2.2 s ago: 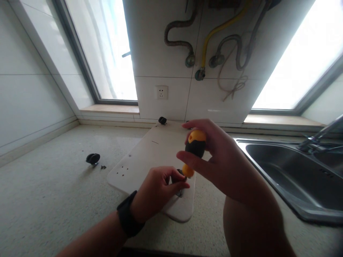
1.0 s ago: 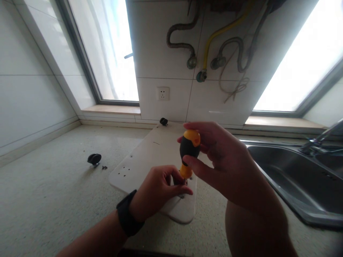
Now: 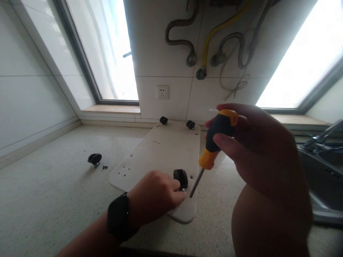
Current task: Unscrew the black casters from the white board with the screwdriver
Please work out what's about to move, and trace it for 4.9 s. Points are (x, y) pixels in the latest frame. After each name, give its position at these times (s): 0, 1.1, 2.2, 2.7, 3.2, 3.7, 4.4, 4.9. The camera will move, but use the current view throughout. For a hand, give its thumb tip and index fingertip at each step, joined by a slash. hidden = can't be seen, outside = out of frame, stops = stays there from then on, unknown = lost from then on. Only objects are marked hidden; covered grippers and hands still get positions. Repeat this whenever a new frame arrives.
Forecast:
orange and black screwdriver: (214, 145) (215, 144) hidden hidden (215, 141) (207, 144) (192, 146) (180, 153)
white board with casters: (161, 161) (161, 161) (161, 161) (161, 161) (161, 161) (162, 164) (160, 166) (154, 163)
left hand: (178, 193)/(177, 196) (89, 151)/(88, 150) (104, 163)/(102, 167) (103, 168)/(104, 168) unknown

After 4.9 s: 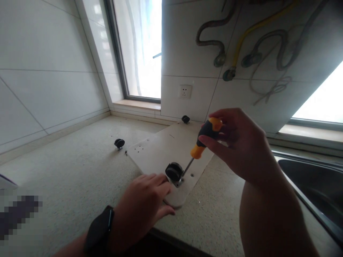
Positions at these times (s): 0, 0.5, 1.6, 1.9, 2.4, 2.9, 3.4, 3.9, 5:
orange and black screwdriver: (203, 141) (198, 145) (197, 146) (192, 146) (195, 146) (195, 148) (191, 145) (194, 143) (188, 142)
left hand: (170, 215)/(170, 196) (171, 215)/(171, 195) (182, 163)/(185, 155) (190, 164)/(196, 160) (200, 160)/(199, 158) (199, 170)/(198, 162) (192, 166)/(190, 167) (197, 167)/(188, 163) (193, 168)/(192, 162)
right hand: (200, 140)/(210, 120) (197, 144)/(201, 121) (190, 141)/(195, 121) (196, 137)/(195, 113) (200, 134)/(197, 121) (198, 142)/(196, 122) (189, 137)/(191, 118) (192, 135)/(193, 119) (189, 137)/(192, 115)

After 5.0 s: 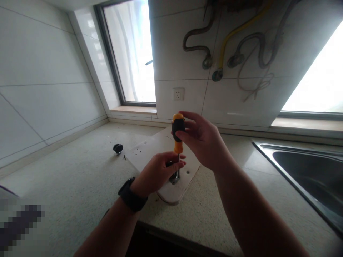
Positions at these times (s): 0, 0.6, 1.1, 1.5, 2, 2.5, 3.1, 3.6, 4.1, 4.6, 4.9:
orange and black screwdriver: (178, 139) (186, 137) (190, 136) (185, 139) (185, 138) (186, 138) (183, 138) (198, 129) (212, 120) (220, 117) (209, 120)
small metal screw: hidden hidden hidden hidden hidden hidden hidden (180, 173) (176, 160) (115, 156) (120, 157)
left hand: (186, 163)/(185, 159) (193, 164)/(179, 165) (186, 163)/(187, 164) (181, 165)/(183, 166) (182, 165)/(185, 165) (185, 164)/(182, 166) (186, 163)/(178, 164) (179, 156)/(182, 160) (176, 161)/(178, 163) (116, 157)/(116, 158) (120, 157)/(120, 159)
right hand: (176, 134)/(179, 115) (175, 134)/(183, 116) (181, 130)/(193, 115) (175, 132)/(188, 117) (173, 134)/(189, 117) (180, 129)/(185, 111) (177, 129)/(187, 117) (196, 117)/(208, 106) (219, 104)/(234, 99) (228, 102)/(242, 94) (214, 108)/(229, 99)

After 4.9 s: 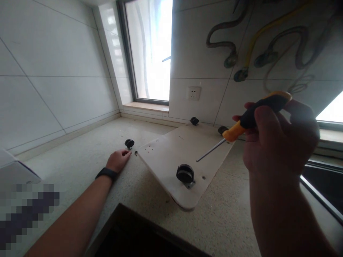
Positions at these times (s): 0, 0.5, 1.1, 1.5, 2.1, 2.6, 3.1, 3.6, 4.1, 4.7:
orange and black screwdriver: (245, 124) (222, 137) (199, 150) (205, 180) (263, 207) (291, 215) outside outside outside (329, 201)
white board with casters: (183, 155) (183, 155) (183, 155) (180, 160) (198, 188) (209, 216) (223, 236) outside stops
left hand: (132, 153)/(131, 154) (134, 150)/(134, 154) (135, 146)/(138, 139) (144, 156)/(146, 150) (149, 215)/(148, 197) outside/(166, 253) outside/(183, 256) (258, 197)/(271, 208) (269, 212)/(278, 210) (274, 224)/(277, 220)

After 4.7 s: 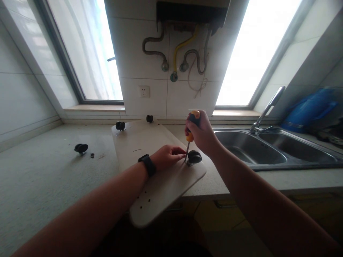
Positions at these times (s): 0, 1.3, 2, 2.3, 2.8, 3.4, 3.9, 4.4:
orange and black screwdriver: (191, 131) (203, 143) (200, 146) (201, 146) (201, 145) (200, 144) (199, 147) (197, 146)
left hand: (185, 157)/(189, 155) (190, 162)/(193, 161) (191, 163)/(192, 163) (192, 162)/(194, 160) (193, 160)/(193, 161) (194, 161)/(192, 160) (195, 162)/(195, 161) (196, 162)/(191, 162)
right hand: (186, 121)/(192, 117) (200, 133)/(207, 131) (194, 144)/(201, 132) (194, 142)/(200, 132) (197, 139)/(199, 131) (197, 136)/(199, 130) (195, 140)/(193, 135) (193, 143)/(192, 133)

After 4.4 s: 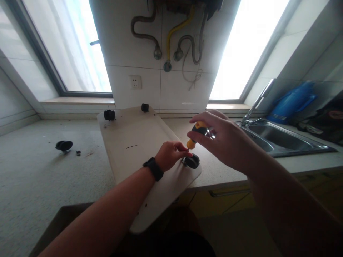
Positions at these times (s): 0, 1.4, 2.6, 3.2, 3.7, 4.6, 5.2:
right hand: (191, 133)/(190, 124) (195, 139)/(193, 123) (192, 134)/(200, 113) (196, 134)/(200, 115) (197, 133)/(198, 115) (187, 140)/(201, 125) (190, 138)/(194, 124)

